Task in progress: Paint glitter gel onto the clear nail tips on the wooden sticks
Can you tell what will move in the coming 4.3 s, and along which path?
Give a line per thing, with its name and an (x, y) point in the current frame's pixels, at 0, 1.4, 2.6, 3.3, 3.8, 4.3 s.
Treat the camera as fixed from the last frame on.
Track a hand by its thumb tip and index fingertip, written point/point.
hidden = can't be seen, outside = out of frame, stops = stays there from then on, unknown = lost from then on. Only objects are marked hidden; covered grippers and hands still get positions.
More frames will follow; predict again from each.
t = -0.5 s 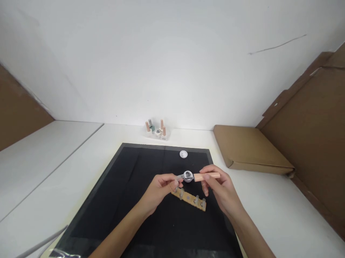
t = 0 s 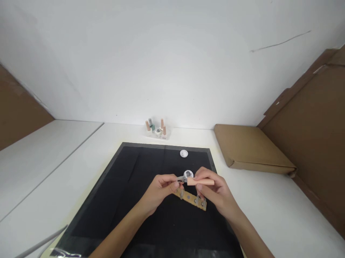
right hand: (197, 183)/(194, 184) (201, 186)/(195, 192) (195, 185)/(187, 183) (195, 182)/(191, 183) (195, 177)/(190, 182) (195, 179)/(190, 184)

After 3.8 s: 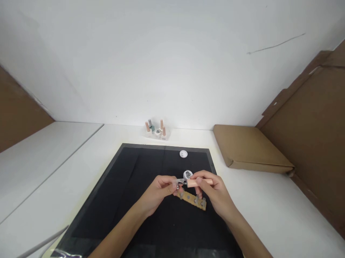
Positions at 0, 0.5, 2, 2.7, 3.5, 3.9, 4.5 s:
peach-handled nail brush: (198, 183) (197, 185) (204, 180) (204, 179) (206, 188) (199, 187) (201, 190)
right hand: (195, 176)/(189, 181) (195, 179)/(189, 184) (200, 173)/(195, 178) (202, 172)/(196, 177) (202, 184)/(201, 191) (196, 186)/(192, 187) (198, 188)/(195, 192)

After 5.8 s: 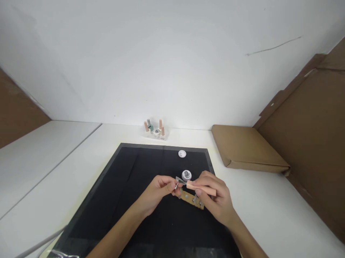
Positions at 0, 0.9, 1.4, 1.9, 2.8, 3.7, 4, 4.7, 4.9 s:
peach-handled nail brush: (199, 188) (204, 192) (204, 187) (203, 191) (203, 187) (206, 189) (207, 188) (197, 196) (199, 193)
right hand: (197, 188)/(193, 189) (199, 188)/(198, 195) (200, 186)/(197, 189) (199, 188)/(198, 195) (200, 184)/(197, 189) (202, 185)/(200, 192) (203, 182)/(202, 191) (194, 194)/(190, 199) (196, 191)/(192, 195)

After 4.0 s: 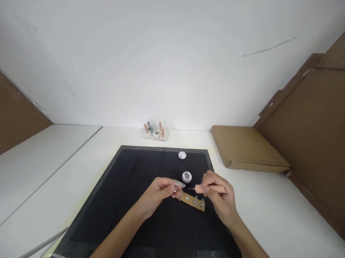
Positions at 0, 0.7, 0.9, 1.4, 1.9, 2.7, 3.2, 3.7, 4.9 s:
peach-handled nail brush: (208, 189) (197, 197) (200, 194) (198, 193) (199, 198) (198, 194) (199, 198) (198, 190) (194, 193)
left hand: (177, 187)/(183, 190) (181, 187)/(181, 191) (180, 187)/(180, 191) (180, 186)/(179, 189) (179, 184)/(177, 188) (181, 185)/(179, 189) (180, 184)/(178, 189) (180, 185)/(177, 188) (179, 185)/(173, 189)
right hand: (203, 183)/(203, 192) (194, 195)/(190, 200) (196, 192)/(192, 196) (196, 191)/(193, 197) (195, 194)/(193, 202) (194, 193)/(190, 196) (195, 193)/(193, 202) (195, 190)/(191, 192) (192, 194)/(187, 195)

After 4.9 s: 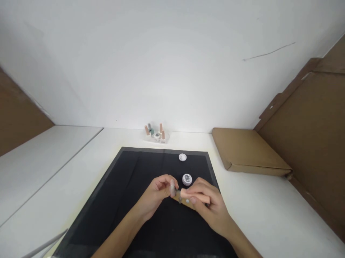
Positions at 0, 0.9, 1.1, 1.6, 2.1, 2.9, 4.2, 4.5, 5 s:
peach-handled nail brush: (193, 196) (202, 194) (200, 192) (193, 196) (194, 192) (194, 195) stops
clear nail tip on metal stand: (172, 187) (177, 184) (178, 184) (179, 184) (179, 184) stops
left hand: (178, 188)/(172, 191) (178, 184)/(177, 184) (180, 185)/(178, 185) (181, 188)/(176, 187) (180, 188)/(176, 189) (180, 188)/(175, 189) stops
right hand: (191, 196)/(186, 198) (199, 189)/(195, 195) (197, 188)/(194, 192) (191, 194)/(186, 198) (193, 191)/(185, 190) (192, 193)/(187, 196) (193, 194)/(186, 195) (194, 194)/(190, 200) (194, 194)/(189, 199)

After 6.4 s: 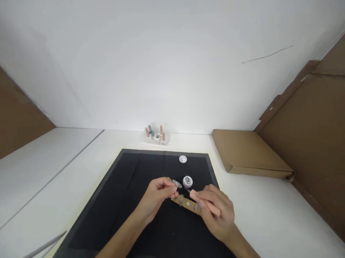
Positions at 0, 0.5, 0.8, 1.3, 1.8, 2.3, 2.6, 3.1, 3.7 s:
peach-handled nail brush: (203, 202) (198, 205) (197, 207) (205, 192) (206, 177) (199, 176) (196, 177) (196, 176) (204, 182)
right hand: (201, 198)/(195, 201) (195, 203)/(188, 202) (194, 204)/(188, 204) (202, 192)/(197, 188) (202, 174)/(197, 177) (196, 173)/(195, 176) (193, 171)/(194, 182) (193, 170)/(192, 180) (204, 179)/(198, 180)

